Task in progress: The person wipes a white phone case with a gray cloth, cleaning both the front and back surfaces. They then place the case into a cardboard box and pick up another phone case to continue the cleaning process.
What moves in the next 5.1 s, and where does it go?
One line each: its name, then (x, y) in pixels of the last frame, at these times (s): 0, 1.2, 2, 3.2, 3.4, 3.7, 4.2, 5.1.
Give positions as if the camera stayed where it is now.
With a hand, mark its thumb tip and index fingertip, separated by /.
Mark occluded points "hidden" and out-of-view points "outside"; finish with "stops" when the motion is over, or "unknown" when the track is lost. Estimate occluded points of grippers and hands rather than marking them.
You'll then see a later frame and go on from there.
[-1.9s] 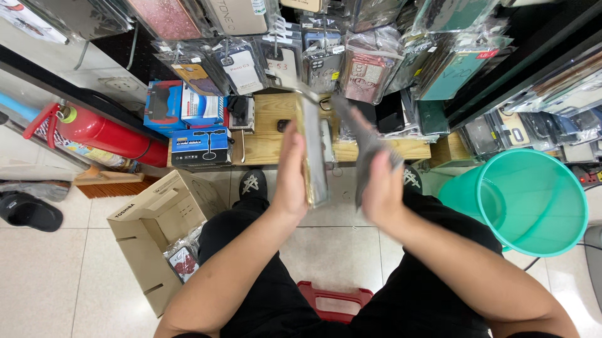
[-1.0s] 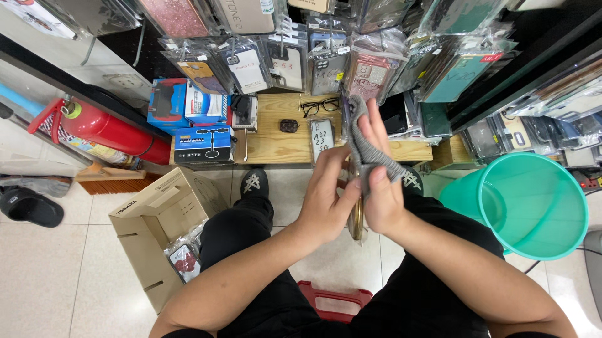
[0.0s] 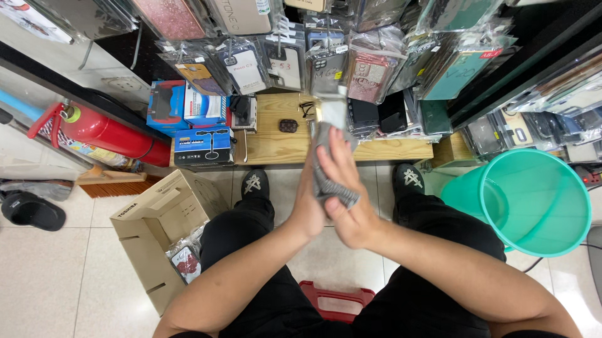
gray cloth: (329, 167) (349, 158) (365, 148) (350, 152) (355, 150) (377, 152) (335, 152) (349, 148)
white gold-rimmed phone case in plastic sleeve: (329, 143) (334, 192) (337, 172) (334, 197) (336, 198) (330, 184) (328, 195) (333, 197)
left hand: (310, 155)/(318, 127) (332, 195)/(347, 162) (328, 180)/(350, 147) (334, 187)/(351, 163) (341, 186)/(353, 158) (329, 173)/(340, 130) (328, 178)/(335, 143) (328, 182)/(331, 135)
right hand: (331, 202)/(319, 146) (367, 195)/(331, 160) (366, 133)/(354, 131) (364, 198)/(331, 165) (371, 186)/(339, 161) (391, 140)/(361, 124) (339, 205)/(309, 160) (358, 181)/(333, 145)

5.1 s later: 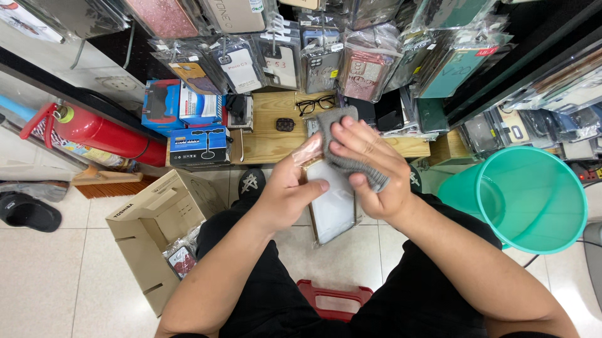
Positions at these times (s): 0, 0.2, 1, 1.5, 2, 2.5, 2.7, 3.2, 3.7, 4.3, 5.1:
gray cloth: (346, 147) (366, 148) (315, 168) (359, 135) (354, 148) (332, 152) (347, 143) (363, 131) (319, 172) (373, 132) (322, 198)
white gold-rimmed phone case in plastic sleeve: (330, 197) (328, 194) (284, 151) (337, 180) (297, 143) (329, 165) (337, 184) (306, 142) (323, 141) (351, 187) (293, 134)
left hand: (326, 182)/(328, 135) (327, 183)/(326, 125) (263, 119)/(269, 113) (342, 163)/(338, 136) (279, 122)/(299, 114) (306, 146)/(341, 143) (345, 164)/(362, 141) (298, 123)/(311, 110) (305, 139)/(336, 130) (365, 174)/(369, 146) (286, 136)/(276, 106)
right hand: (354, 181)/(329, 145) (377, 146)/(352, 125) (307, 202)/(304, 158) (362, 152)/(359, 108) (361, 200)/(333, 149) (313, 193)/(311, 143) (344, 161)/(339, 112) (379, 152)/(352, 115) (314, 207)/(310, 154) (395, 120)/(362, 103) (329, 213)/(307, 169)

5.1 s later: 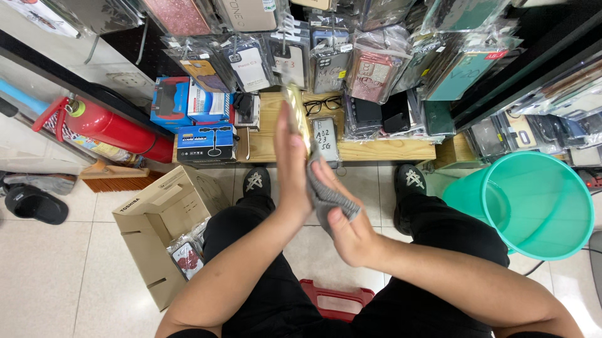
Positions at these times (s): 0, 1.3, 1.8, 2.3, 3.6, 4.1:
gray cloth: (327, 195) (356, 146) (380, 126) (336, 171) (349, 147) (333, 177)
white gold-rimmed phone case in plastic sleeve: (300, 131) (331, 174) (291, 136) (269, 114) (285, 139) (258, 118)
left hand: (293, 133)/(283, 104) (325, 171)/(331, 129) (273, 116)/(269, 103) (294, 134)/(284, 122) (318, 149)/(309, 139) (279, 127)/(271, 119)
right hand: (334, 210)/(313, 166) (360, 152)/(348, 117) (402, 120)/(384, 122) (357, 166)/(332, 139) (347, 159)/(348, 123) (343, 152)/(339, 164)

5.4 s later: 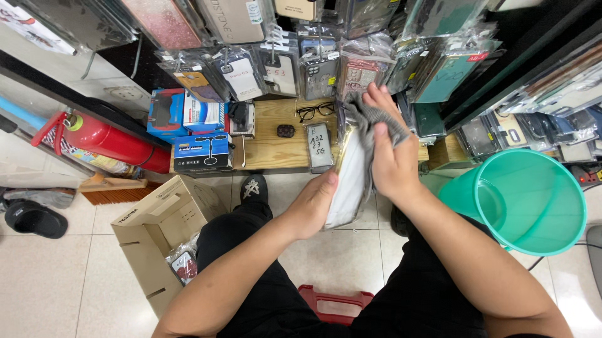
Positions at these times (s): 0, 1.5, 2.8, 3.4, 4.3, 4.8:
gray cloth: (373, 127) (364, 141) (361, 143) (396, 121) (319, 220) (375, 205)
white gold-rimmed phone case in plastic sleeve: (348, 174) (319, 140) (346, 168) (334, 141) (196, 127) (182, 265)
left hand: (334, 170)/(359, 163) (304, 153)/(307, 123) (350, 176)/(342, 131) (330, 162)/(329, 138) (210, 160)/(193, 135) (187, 273)/(182, 266)
right hand: (382, 123)/(366, 96) (362, 103)/(369, 110) (372, 159)/(355, 106) (439, 108)/(410, 75) (313, 200)/(325, 192) unknown

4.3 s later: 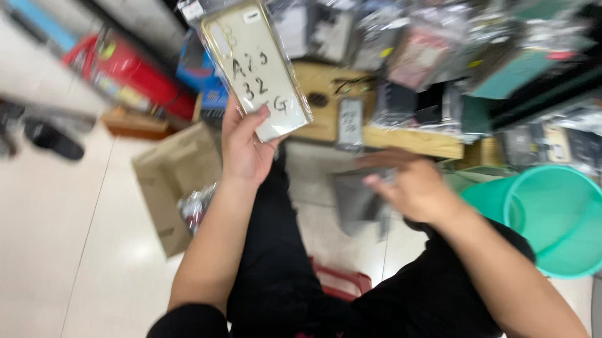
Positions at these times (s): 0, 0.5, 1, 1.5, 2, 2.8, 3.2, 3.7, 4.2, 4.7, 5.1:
gray cloth: (360, 197) (414, 195) (453, 194) (447, 193) (450, 198) (450, 112) (450, 106) (436, 115) (434, 119) (427, 106) (449, 106)
white gold-rimmed phone case in plastic sleeve: (256, 70) (200, 211) (224, 204) (223, 201) (220, 202) hidden hidden hidden hidden hidden hidden
left hand: (264, 110)/(250, 79) (200, 219)/(196, 212) (221, 215)/(199, 194) (229, 218)/(234, 197) (233, 203)/(233, 196) (358, 112)/(349, 108) (353, 141)/(338, 132) (350, 138)/(342, 138) (350, 138)/(337, 135) (370, 130)/(342, 126) (368, 132)/(343, 122)

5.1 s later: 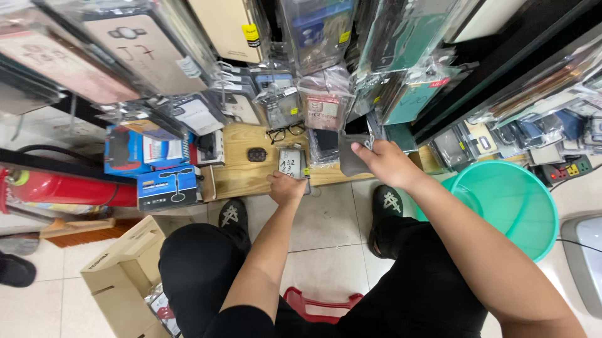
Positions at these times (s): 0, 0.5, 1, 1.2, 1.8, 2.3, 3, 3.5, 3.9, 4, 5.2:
gray cloth: (355, 154) (334, 168) (355, 143) (356, 155) (349, 151) (333, 138) (307, 183) (249, 157) (267, 176) (267, 190) (287, 182)
clear phone case in sleeve marked B A32 23 5G: (291, 165) (314, 163) (287, 225) (277, 248) (293, 241) (318, 208) (257, 186) (254, 201) (260, 208) (259, 194) (281, 208)
left hand: (305, 178)/(280, 175) (296, 178)/(276, 163) (321, 218)/(313, 210) (308, 233)/(301, 220) (288, 243)/(285, 244) (305, 195)/(310, 199) (258, 174)/(257, 163) (253, 180)/(265, 159) (234, 174)/(279, 163) (232, 174)/(272, 165) (254, 176)/(292, 168)
right hand: (356, 146)/(368, 164) (333, 145)/(336, 155) (378, 142)/(382, 149) (368, 139)/(371, 143) (367, 145)/(361, 150) (344, 121)/(353, 130) (285, 164)/(283, 166) (245, 199)/(237, 153) (248, 233)/(237, 184) (248, 244)/(235, 199) (266, 230)/(259, 180)

